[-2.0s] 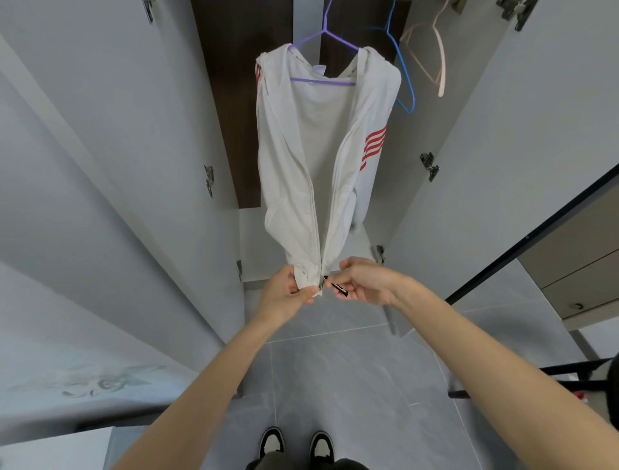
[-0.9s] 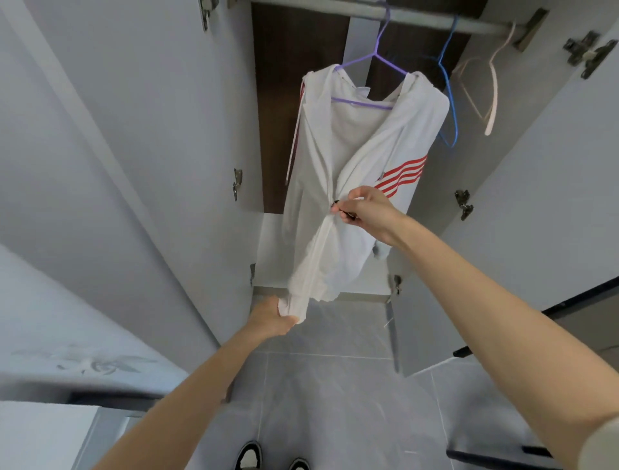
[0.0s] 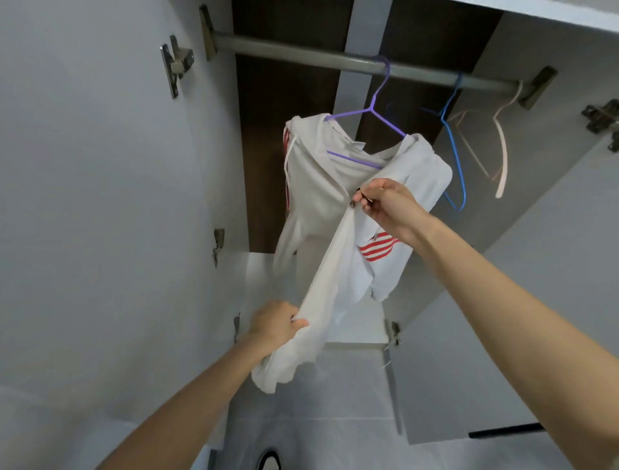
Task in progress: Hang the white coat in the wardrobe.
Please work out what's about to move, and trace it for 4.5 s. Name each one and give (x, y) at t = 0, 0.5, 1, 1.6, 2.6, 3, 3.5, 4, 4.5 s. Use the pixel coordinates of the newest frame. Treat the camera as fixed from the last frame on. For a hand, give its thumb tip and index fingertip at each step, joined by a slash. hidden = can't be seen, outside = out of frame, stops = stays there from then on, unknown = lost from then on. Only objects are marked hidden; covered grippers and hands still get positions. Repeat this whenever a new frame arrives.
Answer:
white hooded coat with red stripes: (348, 228) (346, 195) (354, 194) (359, 175) (360, 178) (359, 160) (364, 168) (358, 189) (356, 184)
purple hanger: (370, 118) (365, 105) (374, 104) (370, 108) (370, 111) (383, 106) (384, 106) (379, 111) (379, 112)
left hand: (308, 317)/(287, 325) (343, 198)/(335, 204) (328, 222)/(319, 230) (336, 124)/(326, 124) (338, 106)/(324, 107) (353, 104)/(356, 98) (337, 121)/(329, 125) (326, 180)/(332, 170) (329, 185)/(332, 177)
right hand: (363, 195)/(368, 188) (351, 184)/(353, 177) (358, 144)/(367, 135) (374, 149)/(379, 149) (371, 125)/(378, 127) (389, 120)/(391, 129) (398, 131)/(407, 128) (355, 183)/(355, 182) (353, 169)/(351, 175)

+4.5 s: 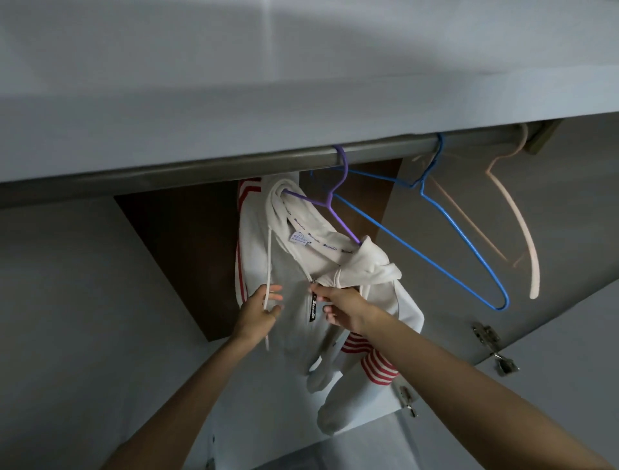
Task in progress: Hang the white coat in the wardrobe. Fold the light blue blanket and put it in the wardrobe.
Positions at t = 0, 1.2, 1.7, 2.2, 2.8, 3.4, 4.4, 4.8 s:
white hooded coat with red stripes: (319, 300) (332, 307) (331, 310) (338, 306) (346, 330) (292, 292) stops
purple hanger: (327, 208) (333, 211) (331, 212) (334, 210) (336, 211) (329, 230) stops
left hand: (281, 308)/(281, 291) (326, 304)/(308, 320) (289, 311)/(284, 306) (309, 266)/(313, 285) (295, 284)/(296, 274) (411, 401)/(413, 372) unknown
right hand: (309, 285)/(309, 292) (333, 215)/(332, 221) (337, 219)/(331, 224) (344, 223)/(338, 222) (377, 253)/(362, 245) (491, 404)/(482, 386) unknown

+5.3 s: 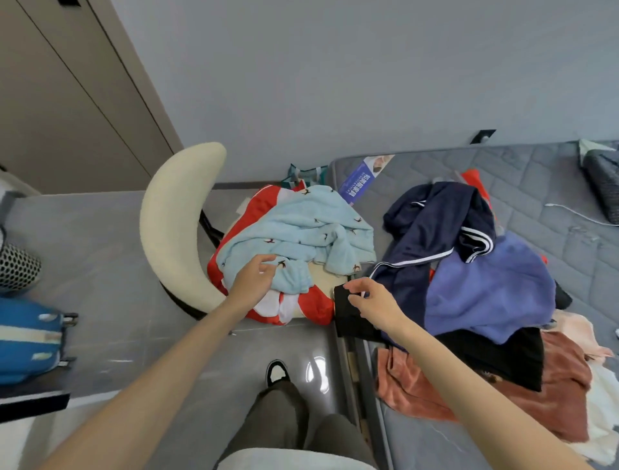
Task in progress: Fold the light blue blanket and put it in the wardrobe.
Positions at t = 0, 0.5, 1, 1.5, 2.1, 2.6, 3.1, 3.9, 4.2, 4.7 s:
light blue patterned fleece (blanket/pants): (298, 235) (293, 233) (292, 234) (308, 264) (307, 336) outside outside outside outside outside
left hand: (274, 265)/(276, 258) (258, 257)/(259, 249) (264, 254)/(263, 241) (277, 264)/(290, 243) (292, 452)/(286, 441) unknown
right hand: (351, 296)/(344, 287) (290, 271)/(303, 262) (288, 265)/(294, 265) (279, 261)/(284, 259) (371, 398)/(390, 367) outside unknown

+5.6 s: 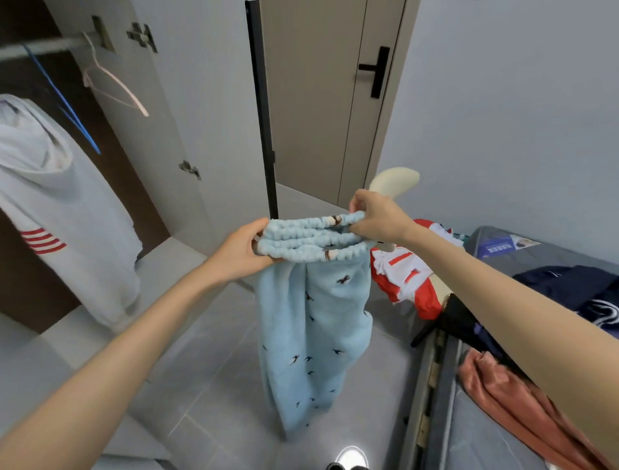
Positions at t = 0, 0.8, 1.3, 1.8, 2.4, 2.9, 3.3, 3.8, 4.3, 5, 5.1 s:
light blue patterned fleece (blanket/pants): (311, 320) (449, 327) outside outside outside outside outside outside outside outside outside
left hand: (288, 255)/(280, 239) (561, 320)/(543, 285) outside outside outside outside outside outside outside outside outside
right hand: (354, 226)/(354, 214) (588, 276)/(574, 254) outside outside outside outside outside outside outside outside outside

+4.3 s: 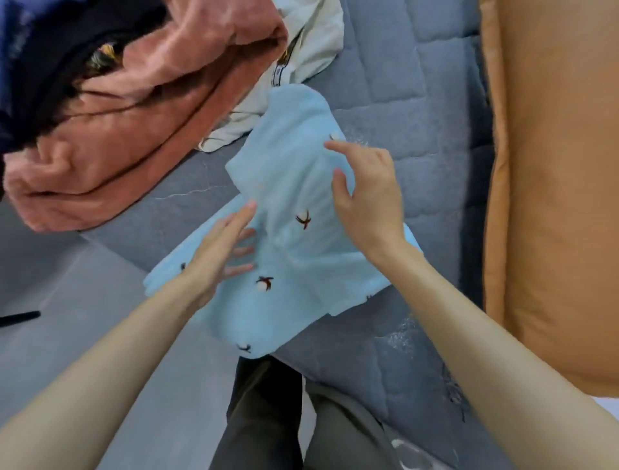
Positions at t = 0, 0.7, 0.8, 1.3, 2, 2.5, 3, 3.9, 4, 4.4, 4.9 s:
light blue patterned fleece (blanket/pants): (285, 233) (287, 242) (290, 242) (288, 236) (339, 160) (279, 226) (263, 240) (252, 245) stops
left hand: (252, 202)/(254, 210) (269, 218)/(288, 184) (312, 215)/(328, 174) (289, 262)/(285, 207) (331, 179)/(337, 126) (200, 213)/(240, 222) (227, 249)/(215, 248) (238, 191)/(231, 155) (240, 195)/(236, 161) (241, 212)/(220, 180) (253, 245)/(190, 252)
right hand: (339, 168)/(330, 139) (316, 243)/(330, 205) (320, 252)/(343, 218) (330, 234)/(358, 171) (406, 107)/(422, 62) (333, 146)/(330, 127) (267, 207)/(277, 193) (274, 214)/(259, 179) (258, 234)/(252, 197) (267, 236)/(264, 199) (259, 210)/(275, 158)

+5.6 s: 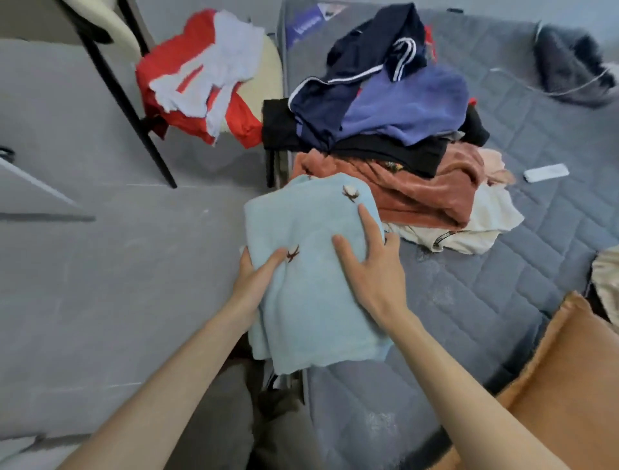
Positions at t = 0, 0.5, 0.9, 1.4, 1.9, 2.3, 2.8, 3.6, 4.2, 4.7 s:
light blue patterned fleece (blanket/pants): (317, 271) outside hidden hidden hidden hidden hidden hidden hidden hidden
left hand: (284, 246)/(268, 237) outside unknown

